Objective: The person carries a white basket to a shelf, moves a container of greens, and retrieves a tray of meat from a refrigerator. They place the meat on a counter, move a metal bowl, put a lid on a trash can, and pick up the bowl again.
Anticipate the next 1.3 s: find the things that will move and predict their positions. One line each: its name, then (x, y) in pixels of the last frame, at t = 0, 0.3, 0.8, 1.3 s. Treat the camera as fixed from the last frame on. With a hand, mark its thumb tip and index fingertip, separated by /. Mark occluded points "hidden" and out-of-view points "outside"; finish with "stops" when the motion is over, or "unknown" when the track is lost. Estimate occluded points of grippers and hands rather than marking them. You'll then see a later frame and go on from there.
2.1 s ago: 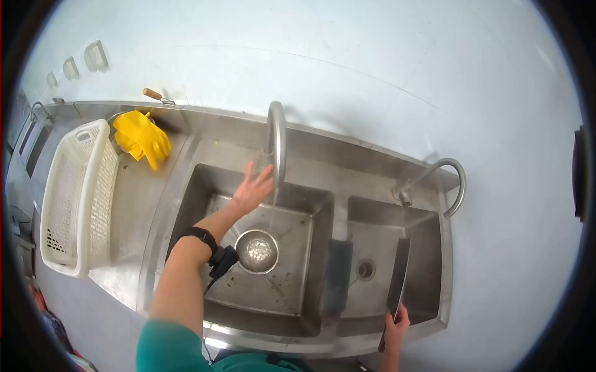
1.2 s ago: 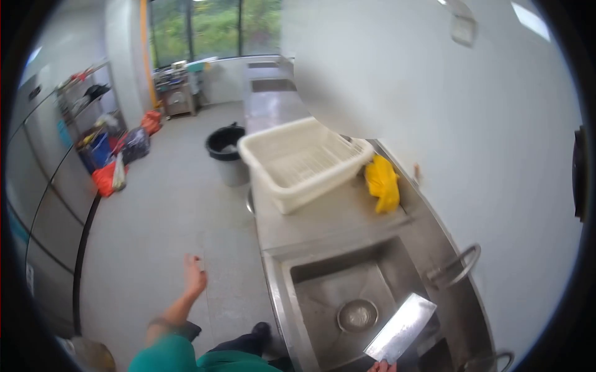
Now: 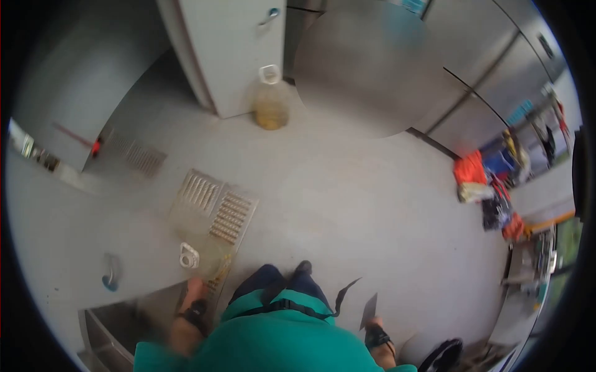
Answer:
cleaver with wooden handle: (369, 312) (339, 199) (244, 119) (163, 92)
left hand: (200, 278)/(201, 279) (198, 294)/(201, 295) (139, 188)/(142, 191) (113, 158)/(117, 157)
right hand: (365, 320)/(366, 322) (346, 209)/(348, 212) (250, 123)/(253, 126) (168, 89)/(171, 90)

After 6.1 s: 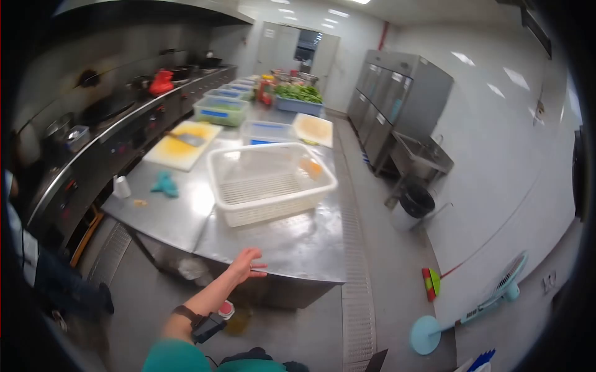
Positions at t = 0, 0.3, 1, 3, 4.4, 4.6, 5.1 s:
cleaver with wooden handle: hidden (410, 321) (403, 213) hidden hidden hidden hidden
white perforated plastic basket: (270, 181) (270, 181) (272, 183) (335, 194) hidden hidden hidden

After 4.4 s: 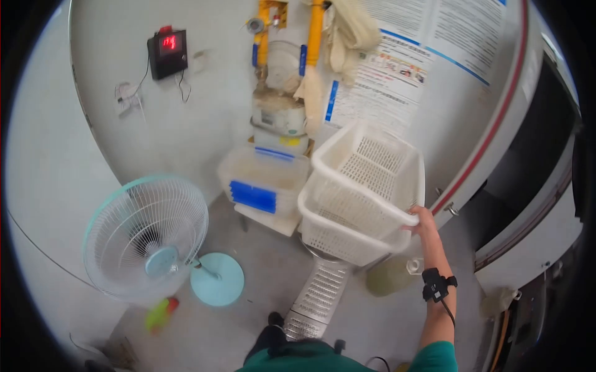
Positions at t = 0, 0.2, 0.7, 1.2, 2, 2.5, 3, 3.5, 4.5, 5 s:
white perforated plastic basket: hidden (358, 182) (354, 199) (316, 217) hidden hidden hidden hidden hidden hidden

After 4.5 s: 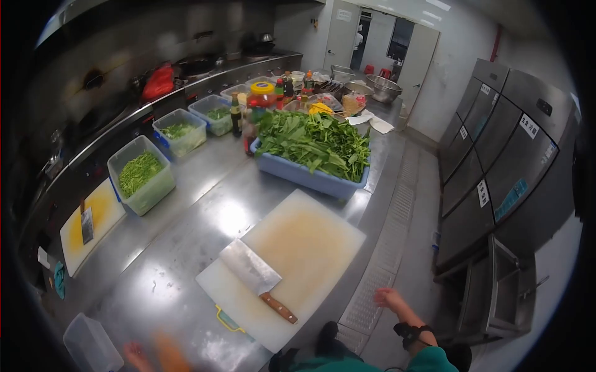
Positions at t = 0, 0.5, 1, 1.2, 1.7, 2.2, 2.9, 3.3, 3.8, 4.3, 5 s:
blue tub of leafy greens: (312, 149) (312, 149) (312, 149) (318, 152) (338, 159) (333, 157) (229, 298) (177, 355) (143, 328) (121, 286) (118, 287)
left hand: (126, 345)/(127, 340) (235, 235)/(233, 234) (280, 155)/(275, 158) (269, 137)/(264, 140) (298, 145)/(295, 155) (307, 154)/(305, 168) outside outside outside (105, 350)/(107, 346) (281, 369)/(281, 368)
right hand: (380, 291)/(376, 289) (402, 214)/(397, 214) (369, 172)/(365, 172) (375, 166)/(370, 166) (395, 147)/(389, 150) (380, 135)/(374, 139) (300, 205)/(294, 211) (184, 272)/(187, 279) (173, 258)/(171, 246) (342, 311)/(335, 309) (381, 258)/(373, 259)

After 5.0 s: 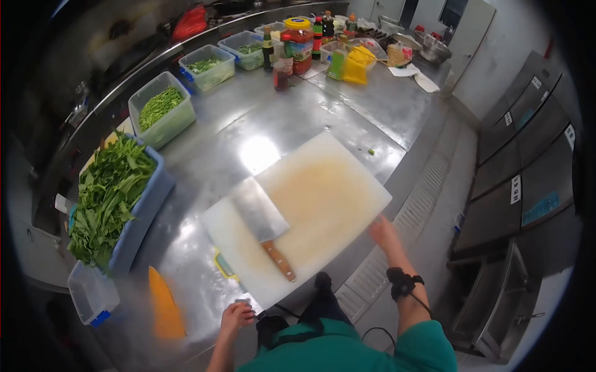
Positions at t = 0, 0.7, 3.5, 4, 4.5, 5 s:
white cutting board with brownish stain: (296, 216) (285, 200) hidden hidden hidden hidden
stainless steel refrigerator door: (525, 107) (525, 107) (525, 107) (556, 147) (549, 164) (544, 247)
left hand: (241, 305)/(244, 304) (225, 280)/(227, 281) (527, 114)/(526, 120) (485, 129)/(485, 131) (515, 141)/(514, 144) (539, 174)/(543, 176)
right hand: (380, 213)/(372, 213) (363, 179)/(357, 175) (519, 168)/(518, 169) (526, 157)/(527, 159) (502, 152)/(498, 151) (482, 183)/(484, 187)

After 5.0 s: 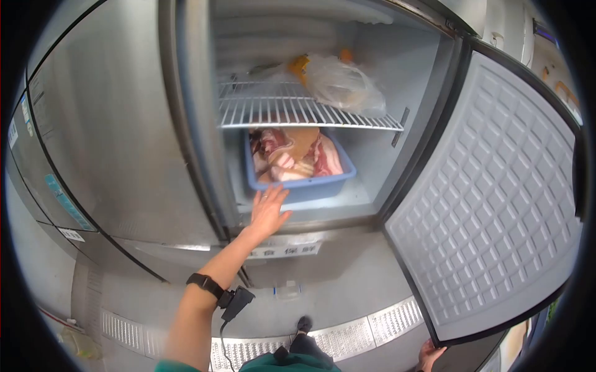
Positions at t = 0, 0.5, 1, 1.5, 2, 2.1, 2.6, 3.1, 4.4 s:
stainless steel refrigerator door: (489, 205) (465, 201) (465, 179) stops
blue tray of raw pork: (298, 160) (298, 160) (298, 160) (300, 151) (306, 172) (310, 182) (322, 203) (319, 200) (325, 225)
left hand: (291, 213)/(287, 192) (299, 186)/(300, 171) (272, 177)/(259, 168) (268, 174)/(267, 174) (276, 211)/(278, 210) (283, 227)/(286, 226) (323, 268)/(330, 269) (279, 163)/(276, 164) (315, 155)/(313, 159)
right hand: (447, 343)/(442, 337) (454, 312)/(449, 309) (381, 236)/(371, 237) (327, 172)/(324, 173) (348, 201)/(345, 202) (357, 212)/(353, 211) (364, 243)/(357, 240) (365, 245)/(360, 242) (366, 271)/(365, 268)

